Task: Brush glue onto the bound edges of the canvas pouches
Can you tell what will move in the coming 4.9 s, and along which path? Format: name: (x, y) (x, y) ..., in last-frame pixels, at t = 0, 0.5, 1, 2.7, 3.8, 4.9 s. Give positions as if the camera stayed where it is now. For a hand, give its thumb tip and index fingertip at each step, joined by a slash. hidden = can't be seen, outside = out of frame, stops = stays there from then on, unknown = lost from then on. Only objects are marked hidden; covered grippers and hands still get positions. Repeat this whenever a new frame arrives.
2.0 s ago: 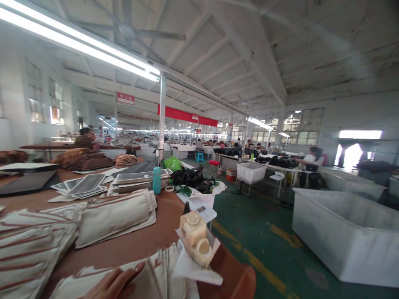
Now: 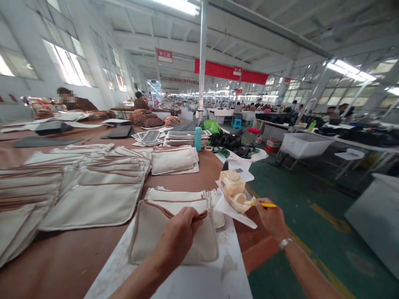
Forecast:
yellow glue brush: (261, 204) (253, 237) (251, 238) hidden (260, 207) (248, 254)
canvas pouch with brown trim: (175, 235) (178, 253) (178, 270) (157, 276) (167, 261) outside
left hand: (198, 222)/(196, 225) (200, 229)/(204, 234) (197, 243)/(202, 247) (170, 230)/(155, 255) (187, 222)/(191, 222) (189, 272)/(193, 269)
right hand: (257, 201)/(257, 205) (244, 229)/(243, 236) (241, 234)/(240, 241) unknown

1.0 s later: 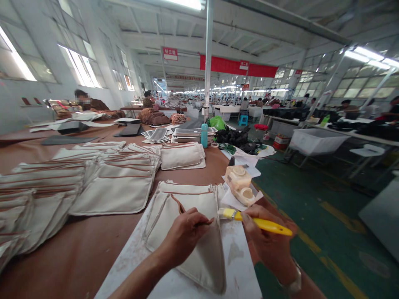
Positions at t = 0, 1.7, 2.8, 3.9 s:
yellow glue brush: (256, 221) hidden (266, 198) (252, 234)
canvas pouch with brown trim: (190, 245) (174, 244) (179, 240) (181, 285)
left hand: (206, 226)/(210, 230) (182, 212)/(170, 232) (196, 209)/(199, 210) (200, 248)/(203, 246)

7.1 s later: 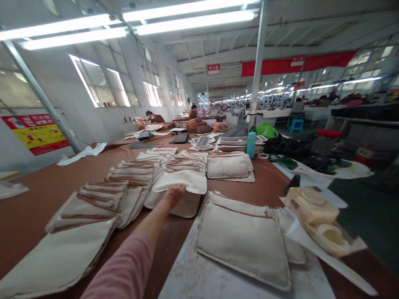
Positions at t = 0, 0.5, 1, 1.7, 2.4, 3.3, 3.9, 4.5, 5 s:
canvas pouch with brown trim: (181, 182) (172, 198) stops
canvas pouch with brown trim: (242, 241) (242, 241) (243, 231) (250, 233) (243, 234) (251, 250) (252, 262) (254, 266) (265, 281)
left hand: (185, 195)/(184, 189) (190, 218)/(197, 215) (263, 216)/(261, 217) (263, 223)/(266, 222) (261, 216)/(259, 218) (269, 237)/(275, 241) (276, 256)/(280, 261) outside outside

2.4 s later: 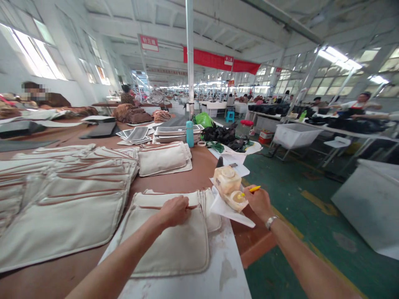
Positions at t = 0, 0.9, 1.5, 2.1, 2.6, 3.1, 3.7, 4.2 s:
yellow glue brush: hidden (269, 252) (231, 277) outside outside (342, 262) (284, 270) (276, 262)
canvas pouch with brown trim: (165, 238) (164, 253) (164, 267) (161, 275) (167, 290) (158, 283) (165, 270) outside
left hand: (187, 209)/(186, 211) (182, 235)/(189, 234) (182, 255)/(188, 256) outside outside (111, 249)/(130, 239) (178, 209)/(175, 210) (194, 280)/(201, 275)

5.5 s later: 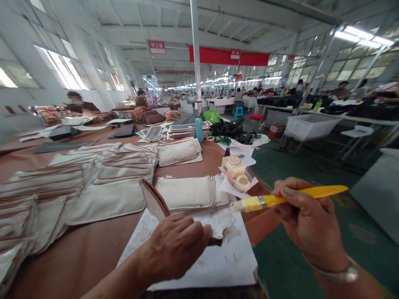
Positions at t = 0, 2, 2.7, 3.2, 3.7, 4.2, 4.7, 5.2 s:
yellow glue brush: (288, 197) (271, 194) (253, 174) (268, 183) (260, 202) (265, 202) (245, 215) (294, 190)
canvas pouch with brown trim: (178, 223) (104, 213) stops
canvas pouch with brown trim: (186, 192) (185, 192) (184, 196) (187, 213) (188, 233) (186, 228) (176, 227) (195, 217)
left hand: (208, 235)/(207, 235) (193, 178)/(193, 179) (199, 179)/(198, 184) (200, 204)/(198, 208) (199, 212)/(206, 215) (201, 232)/(203, 233) (197, 240)/(202, 232) (208, 224)/(198, 212)
right hand: (279, 189)/(280, 195) (264, 185)/(262, 190) (248, 172)/(249, 177) (263, 177)/(260, 183) (248, 197)/(247, 205) (256, 196)/(253, 203) (241, 208)/(245, 219) (283, 183)/(281, 185)

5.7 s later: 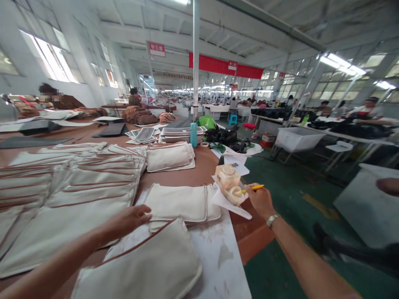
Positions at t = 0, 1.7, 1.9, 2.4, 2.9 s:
yellow glue brush: (251, 189) (244, 233) (248, 244) (223, 261) (232, 255)
canvas pouch with brown trim: (147, 267) (163, 249) (144, 275) outside outside
left hand: (154, 213)/(152, 215) (173, 243)/(179, 236) (176, 244)/(179, 248) (172, 265)/(176, 263) (173, 270)/(176, 271)
right hand: (244, 184)/(247, 190) (243, 225)/(239, 234) (251, 237)/(247, 246) (217, 252)/(216, 262) (221, 250)/(220, 259)

